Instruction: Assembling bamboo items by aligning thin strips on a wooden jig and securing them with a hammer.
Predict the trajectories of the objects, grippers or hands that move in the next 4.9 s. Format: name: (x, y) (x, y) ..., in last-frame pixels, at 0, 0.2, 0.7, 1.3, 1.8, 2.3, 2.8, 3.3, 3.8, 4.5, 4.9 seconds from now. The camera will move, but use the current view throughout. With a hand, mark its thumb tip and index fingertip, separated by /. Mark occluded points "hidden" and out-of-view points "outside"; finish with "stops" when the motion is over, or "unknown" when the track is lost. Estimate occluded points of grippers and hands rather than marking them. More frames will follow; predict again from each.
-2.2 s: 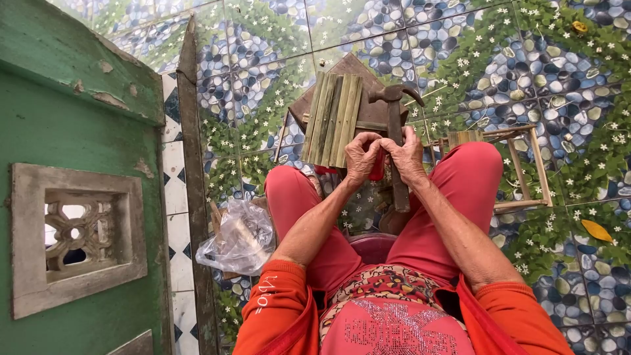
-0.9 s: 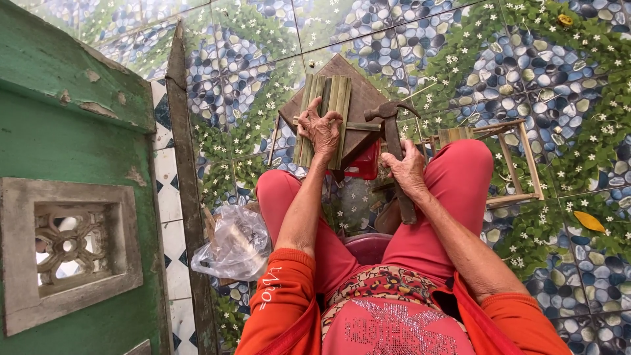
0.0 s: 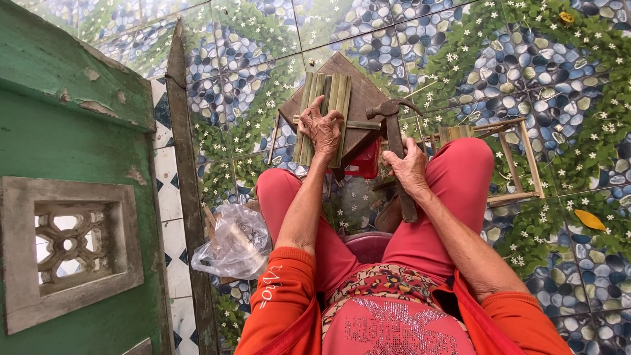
claw hammer with dark handle: (394, 139) (394, 140) (393, 140) (393, 140) (376, 134) stops
right hand: (385, 153)/(393, 149) (385, 152)/(393, 148) (384, 154)/(393, 149) (384, 155)/(393, 151) (371, 151)/(383, 137) (373, 153)/(381, 138) stops

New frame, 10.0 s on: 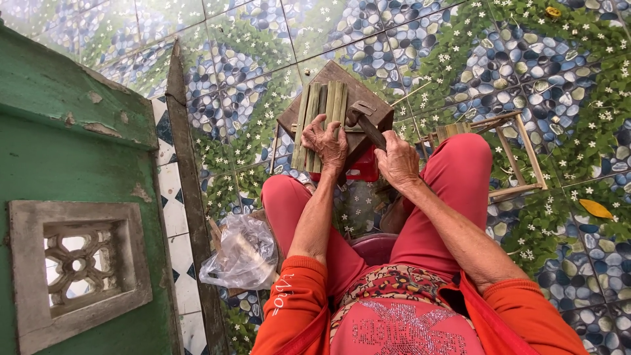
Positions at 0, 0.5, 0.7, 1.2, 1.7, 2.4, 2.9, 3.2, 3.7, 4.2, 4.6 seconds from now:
left hand: (342, 132)/(339, 128) (342, 127)/(342, 128) (341, 128)/(341, 130) (341, 129)/(341, 130) (341, 130)/(341, 132) (340, 129)/(340, 131) (341, 134)/(338, 130) (343, 145)/(337, 140) (340, 135)/(340, 135) (342, 130)/(341, 129) (341, 129)/(342, 131)
right hand: (378, 151)/(383, 140) (370, 153)/(376, 139) (372, 152)/(378, 139) (374, 147)/(380, 133) (372, 142)/(379, 125) (370, 150)/(376, 138) (373, 147)/(379, 133) (370, 153)/(376, 137) (369, 153)/(376, 140) (371, 151)/(377, 138) (371, 145)/(377, 128)

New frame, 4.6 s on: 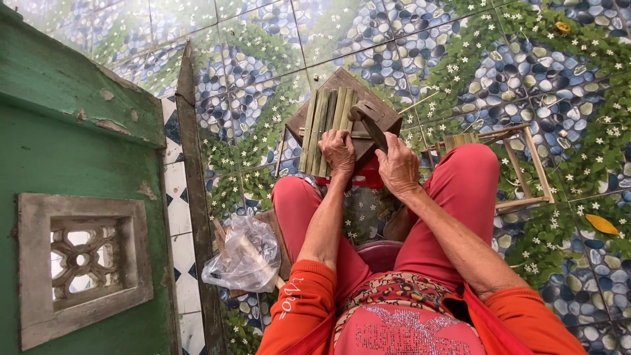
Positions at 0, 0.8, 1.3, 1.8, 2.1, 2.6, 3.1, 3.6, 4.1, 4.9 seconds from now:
claw hammer with dark handle: (380, 138) (383, 138) (374, 146) (377, 144) (383, 139) (376, 146) (374, 149) (375, 148) (386, 144) (389, 151)
left hand: (348, 134)/(349, 136) (347, 135)/(347, 137) (346, 137)/(347, 138) (346, 135)/(347, 137) (348, 137)/(346, 138) (349, 144)/(346, 139) (347, 147)/(346, 144) (347, 149)/(346, 144) (342, 148)/(343, 147) (328, 185)/(324, 181)
right hand: (378, 151)/(385, 135) (383, 154)/(389, 141) (375, 162)/(381, 148) (376, 158)/(381, 148) (381, 153)/(388, 140) (375, 159)/(381, 147) (373, 161)/(379, 150) (372, 160)/(379, 151) (384, 159)/(391, 148) (384, 162)/(392, 153)

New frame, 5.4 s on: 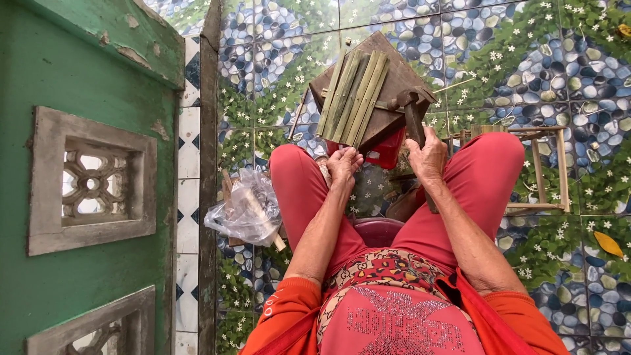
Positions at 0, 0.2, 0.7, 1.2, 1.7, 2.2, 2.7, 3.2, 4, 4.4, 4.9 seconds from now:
claw hammer with dark handle: (415, 129) (415, 129) (414, 130) (412, 131) (412, 130) (412, 131) (409, 128) (401, 119) (399, 120) (403, 123) (404, 122)
left hand: (353, 148)/(351, 147) (353, 148)/(350, 147) (352, 147)/(350, 147) (348, 149)/(346, 149) (372, 127)/(364, 121) (368, 121)/(362, 122) (368, 121)/(365, 114) (366, 118)/(364, 113) (368, 119)/(370, 106) (372, 108)/(368, 109) (373, 104)/(371, 105)
right hand: (408, 140)/(417, 133) (408, 139)/(417, 132) (407, 140)/(416, 131) (406, 140)/(415, 127) (405, 142)/(415, 129) (406, 143)/(415, 132) (404, 141)/(412, 131) (394, 131)/(403, 122) stops

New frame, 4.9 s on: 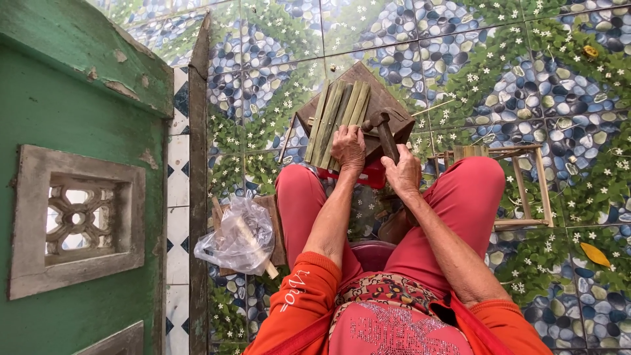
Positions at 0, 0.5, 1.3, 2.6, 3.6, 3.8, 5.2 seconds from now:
left hand: (359, 129)/(357, 130) (358, 129)/(357, 130) (330, 168)/(332, 164) (357, 129)/(357, 129) stops

